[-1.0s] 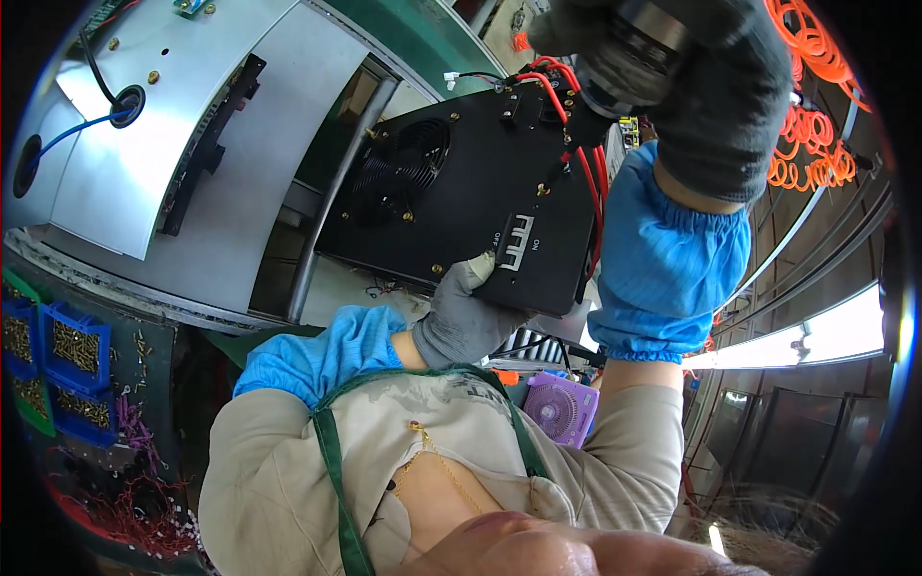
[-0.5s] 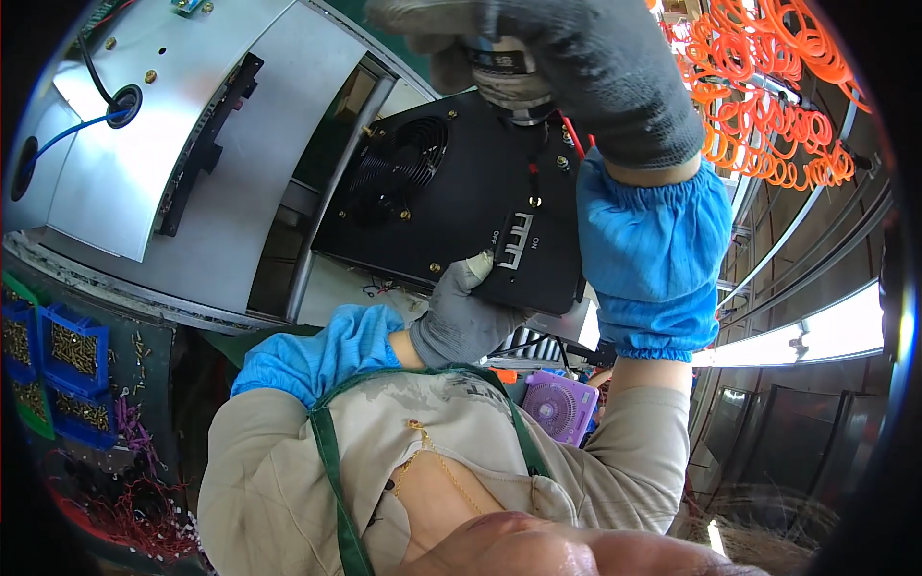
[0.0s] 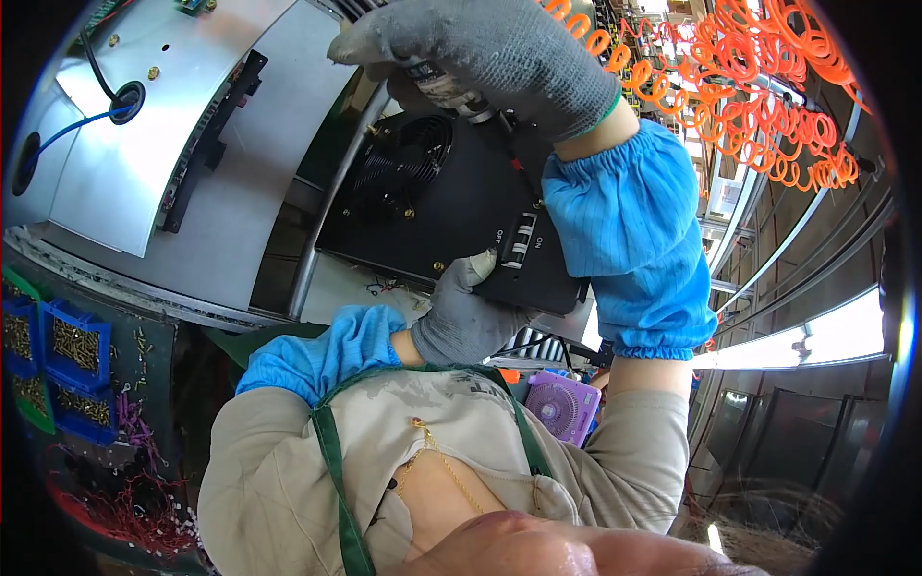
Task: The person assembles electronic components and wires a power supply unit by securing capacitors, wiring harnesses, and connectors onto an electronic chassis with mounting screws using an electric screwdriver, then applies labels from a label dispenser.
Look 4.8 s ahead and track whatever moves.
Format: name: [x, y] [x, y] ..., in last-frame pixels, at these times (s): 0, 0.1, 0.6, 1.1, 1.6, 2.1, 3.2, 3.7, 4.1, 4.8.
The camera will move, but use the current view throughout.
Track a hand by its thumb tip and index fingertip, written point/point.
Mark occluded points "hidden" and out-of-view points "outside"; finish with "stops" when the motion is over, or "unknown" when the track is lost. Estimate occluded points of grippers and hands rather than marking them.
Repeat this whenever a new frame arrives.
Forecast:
pneumatic screwdriver: [447, 86] [445, 92] [435, 74] outside [707, 84] [763, 206] [736, 355] [736, 364] [732, 371] [739, 334]
brass screw: hidden hidden hidden hidden hidden hidden [440, 311] [444, 301] [457, 293] [469, 274]
left hand: [494, 254]/[541, 244] [490, 251]/[543, 245] [486, 246]/[543, 240] [378, 291]/[381, 266] [65, 319]/[60, 318] unknown
right hand: [347, 37]/[387, 49] [344, 50]/[380, 60] [347, 27]/[384, 38] outside [745, 43]/outside [825, 228]/[776, 108] [786, 361]/[834, 304] [784, 369]/[832, 306] [767, 386]/[821, 332] [785, 359]/[829, 298]

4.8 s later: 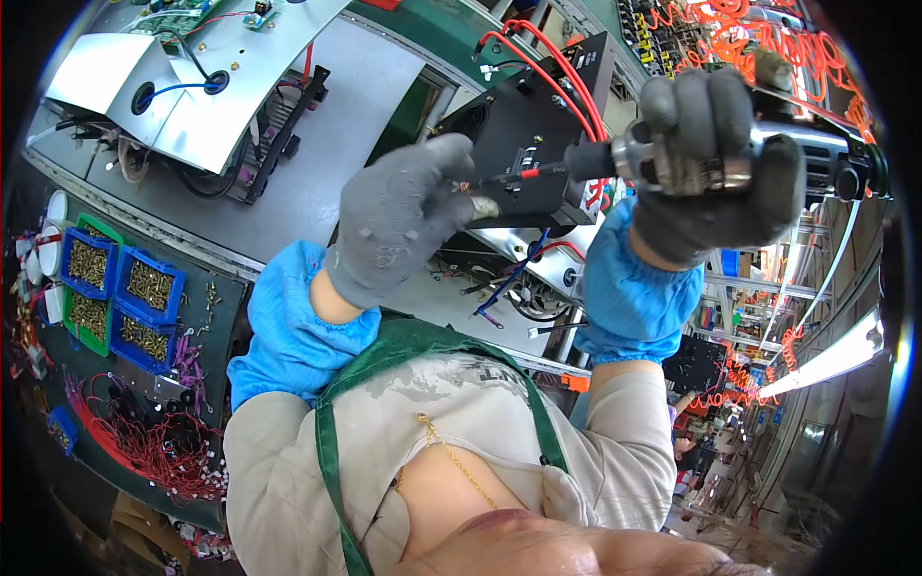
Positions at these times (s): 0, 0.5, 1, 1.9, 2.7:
pneumatic screwdriver: [713, 156] [692, 75] [648, 52] [346, 117] [361, 109]
brass screw: [461, 186] [421, 115] [424, 142] hidden hidden
left hand: [468, 208]/[461, 169] [482, 180]/[549, 189] [499, 178]/[550, 173] [503, 190]/[534, 180] [503, 195]/[529, 181]
right hand: [797, 183]/[782, 60] [789, 90]/[763, 35] [732, 16]/outside [272, 101]/[306, 103] [280, 99]/[316, 97]

